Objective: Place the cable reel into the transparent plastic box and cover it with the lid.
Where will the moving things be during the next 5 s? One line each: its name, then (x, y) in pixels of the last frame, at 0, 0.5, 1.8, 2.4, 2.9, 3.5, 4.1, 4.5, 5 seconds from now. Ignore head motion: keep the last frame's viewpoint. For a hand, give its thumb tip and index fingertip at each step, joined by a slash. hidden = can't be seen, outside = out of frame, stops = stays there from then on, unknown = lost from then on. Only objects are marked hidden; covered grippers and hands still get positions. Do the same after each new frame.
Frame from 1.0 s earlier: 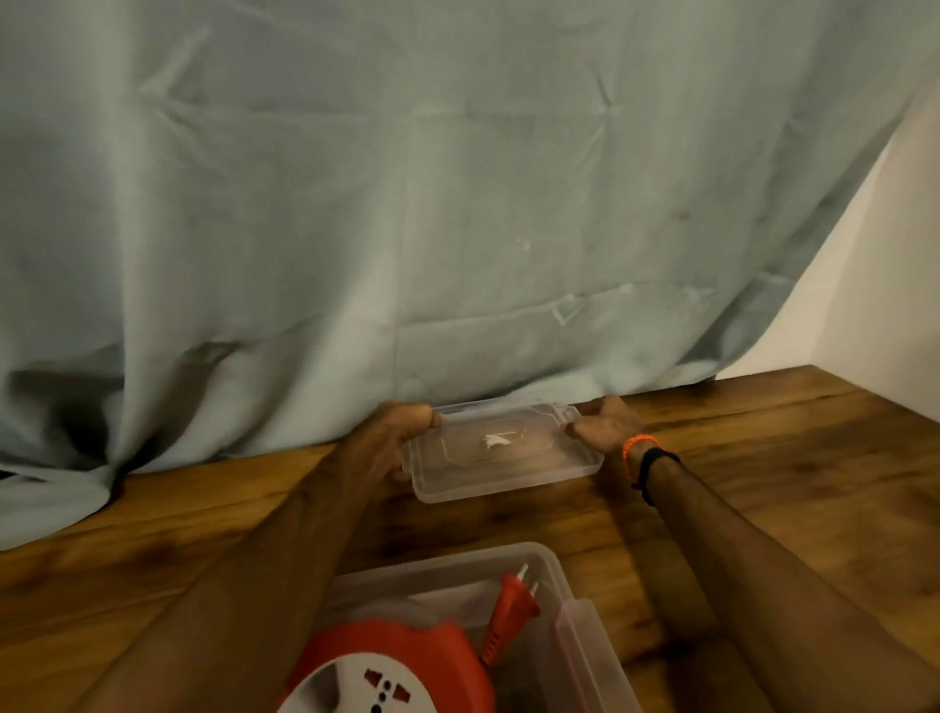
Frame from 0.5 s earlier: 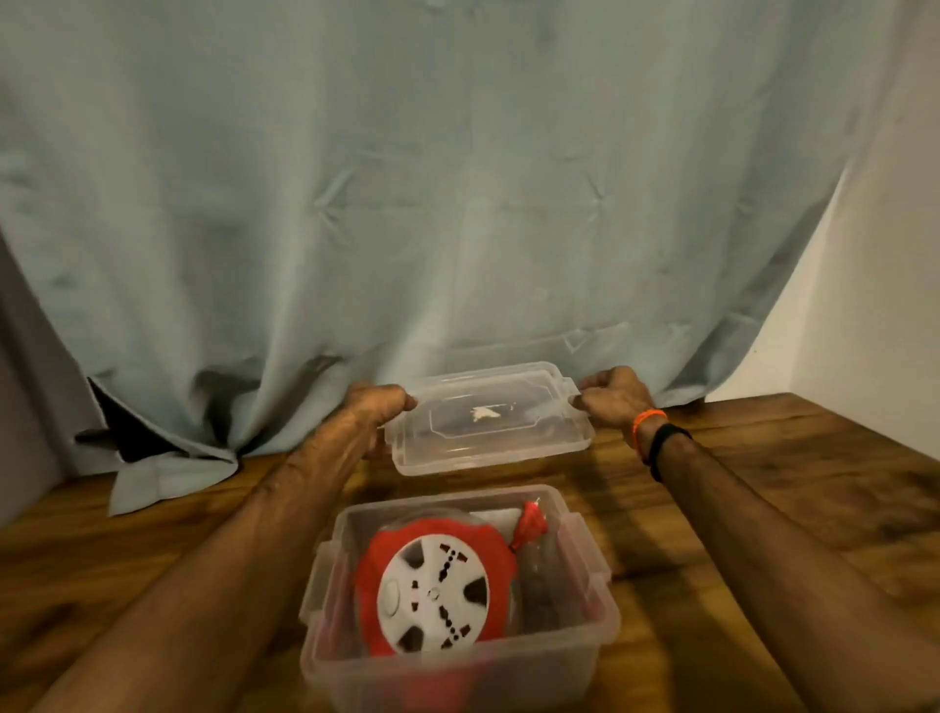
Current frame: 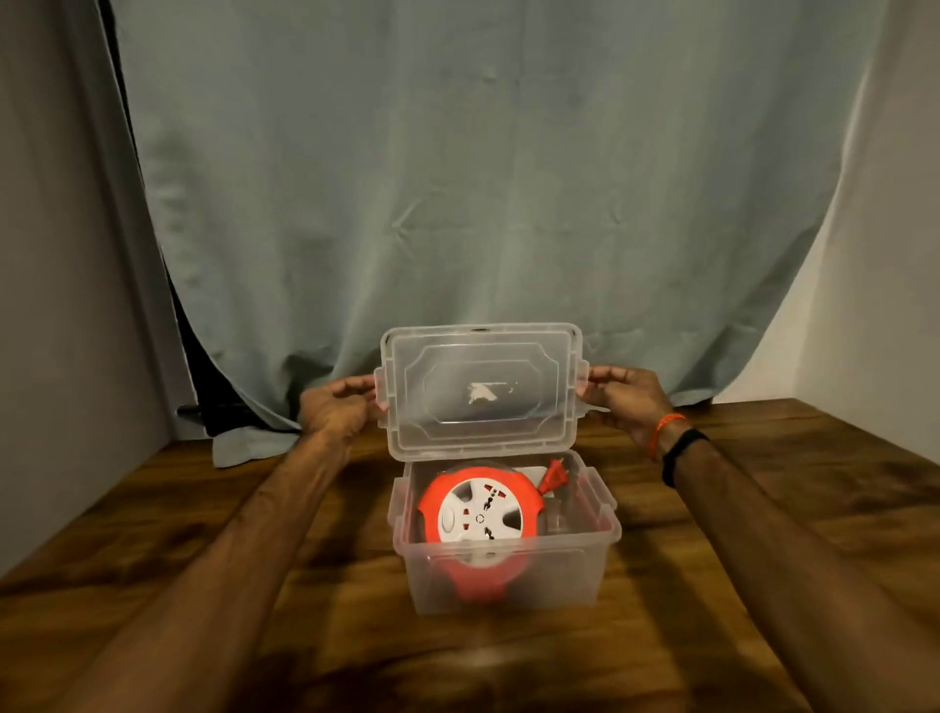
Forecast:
transparent plastic lid: (482, 391) (491, 418) (504, 490) (503, 495) (503, 495) (502, 494) (502, 494) (499, 496) (479, 447)
transparent plastic box: (504, 537) (504, 537) (504, 537) (504, 537) (504, 537) (504, 537) (504, 537) (502, 549) (483, 498)
red and white cable reel: (480, 520) (480, 520) (480, 520) (480, 520) (480, 520) (480, 520) (480, 520) (490, 525) (471, 477)
left hand: (387, 402)/(378, 388) (366, 430)/(371, 416) (405, 481)/(393, 469) (412, 468)/(409, 466) (429, 485)/(396, 484) (413, 479)/(388, 481) (406, 475)/(389, 470) (505, 526)/(481, 467) (478, 478)/(469, 444)
right hand: (574, 392)/(574, 377) (613, 411)/(596, 406) (580, 463)/(577, 452) (570, 465)/(559, 457) (559, 479)/(573, 483) (587, 469)/(597, 477) (567, 464)/(591, 465) (514, 538)/(516, 482) (493, 487)/(487, 444)

